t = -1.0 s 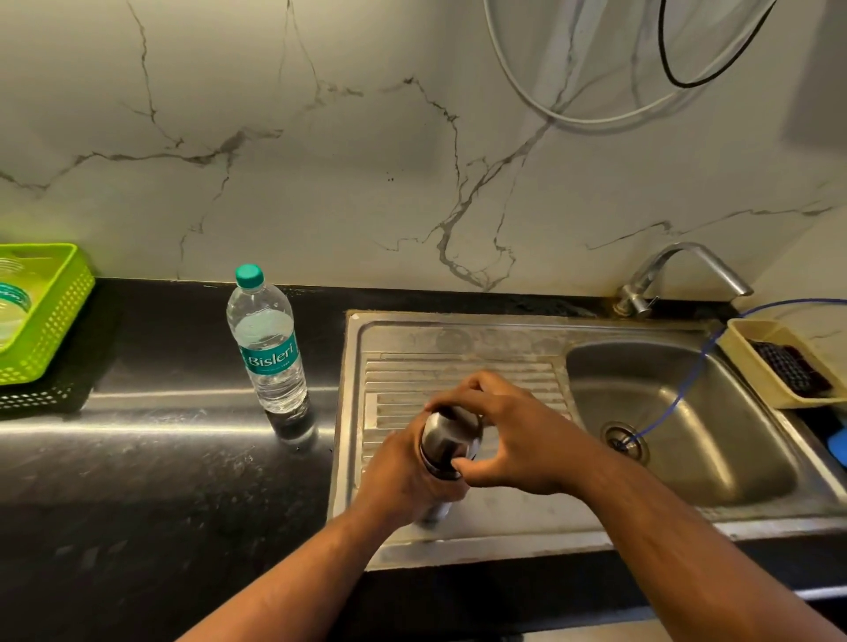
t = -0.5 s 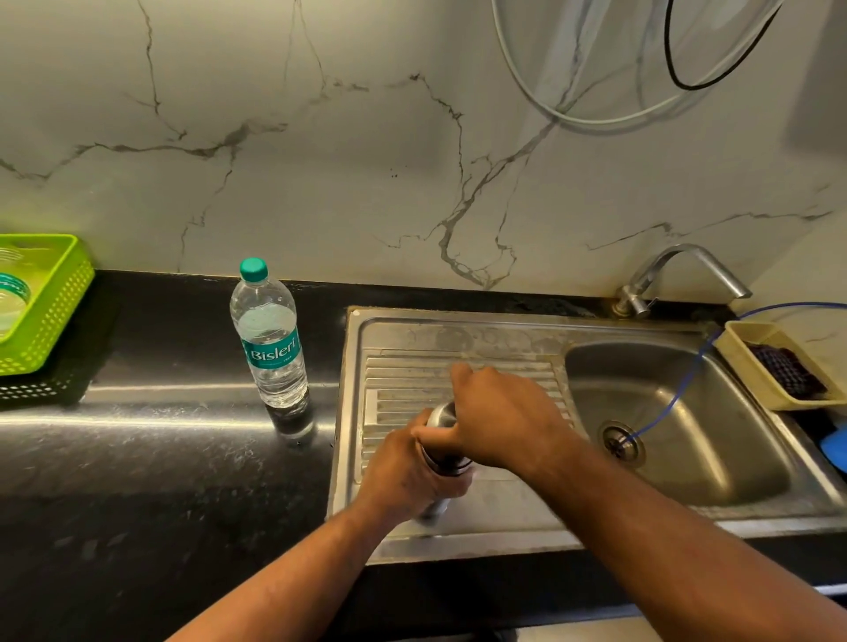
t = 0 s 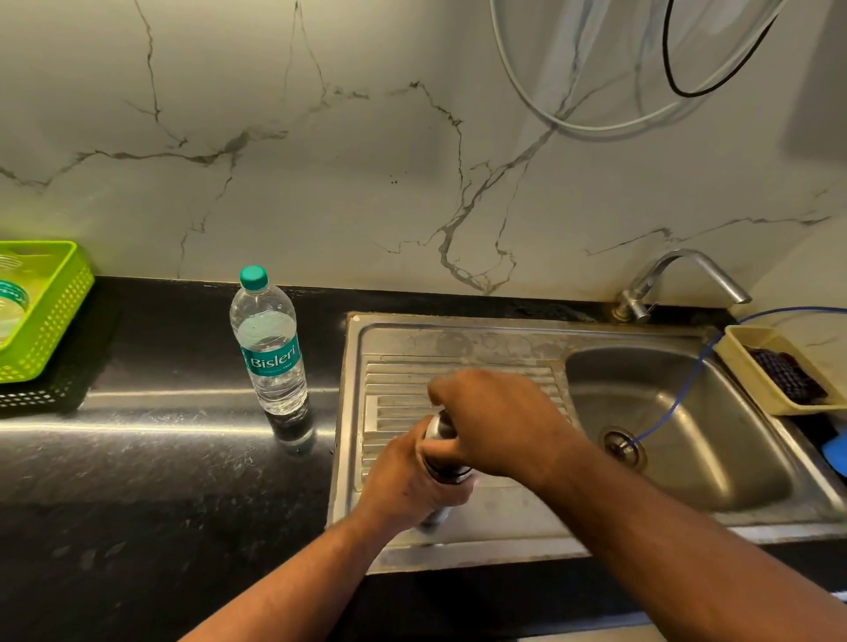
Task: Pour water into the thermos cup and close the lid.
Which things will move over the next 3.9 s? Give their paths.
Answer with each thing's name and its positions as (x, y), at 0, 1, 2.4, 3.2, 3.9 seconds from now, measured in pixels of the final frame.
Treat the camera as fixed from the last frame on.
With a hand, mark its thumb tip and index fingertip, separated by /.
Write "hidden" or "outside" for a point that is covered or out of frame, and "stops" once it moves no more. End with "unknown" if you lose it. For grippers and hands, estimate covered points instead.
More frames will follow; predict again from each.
steel thermos flask: (437, 495) (436, 496) (508, 452) (460, 346) (411, 306)
steel thermos lid: (445, 441) (443, 452) (506, 375) (456, 299) (402, 267)
left hand: (478, 483)/(460, 443) (471, 492)/(455, 447) (524, 444)/(515, 372) (487, 328)/(459, 297) (437, 287)/(397, 267)
right hand: (414, 437)/(433, 401) (450, 480)/(409, 430) (474, 399)/(475, 353) (520, 345)/(528, 310) (518, 346)/(517, 329)

